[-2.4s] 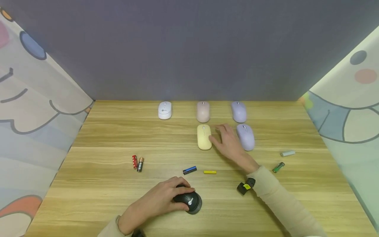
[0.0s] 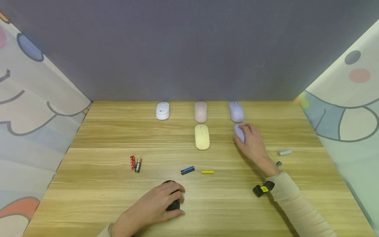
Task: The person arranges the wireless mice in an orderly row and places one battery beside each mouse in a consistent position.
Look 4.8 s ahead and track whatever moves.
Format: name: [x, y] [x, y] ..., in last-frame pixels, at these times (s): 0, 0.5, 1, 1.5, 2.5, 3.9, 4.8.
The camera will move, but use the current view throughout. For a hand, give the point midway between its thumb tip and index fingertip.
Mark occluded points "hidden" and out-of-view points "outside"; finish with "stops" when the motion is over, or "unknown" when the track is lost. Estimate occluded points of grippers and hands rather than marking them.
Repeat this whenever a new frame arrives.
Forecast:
black wireless mouse: [171, 196] [167, 194] [164, 189] [163, 184] [157, 154] [160, 135] [161, 134]
left hand: [182, 214] [174, 198] [164, 190] [163, 186] [156, 155] [159, 135] [160, 133]

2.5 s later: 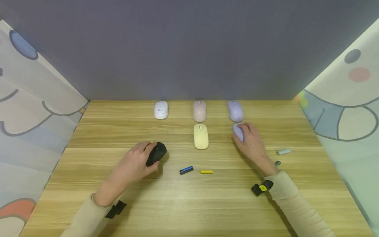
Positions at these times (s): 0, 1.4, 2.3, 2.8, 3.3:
black wireless mouse: [156, 154] [158, 134] stops
left hand: [154, 155] [157, 135] stops

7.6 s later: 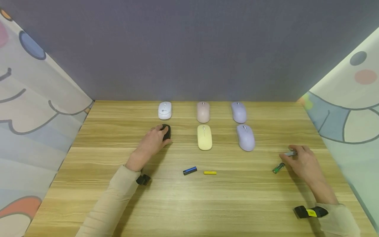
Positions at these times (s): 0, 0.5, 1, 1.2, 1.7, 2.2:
pale gray battery: [290, 153] [288, 150] [282, 141] [279, 137] [270, 129] [264, 125]
right hand: [291, 153] [289, 149] [283, 141] [281, 137] [273, 129] [265, 125]

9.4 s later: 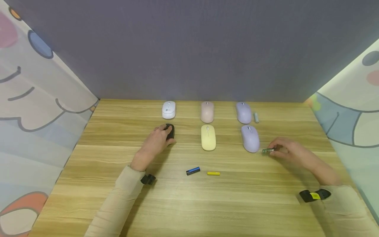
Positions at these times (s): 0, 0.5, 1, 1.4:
green and black battery: [268, 151] [262, 140] [249, 131] [240, 123]
right hand: [274, 155] [267, 145] [253, 134] [244, 126]

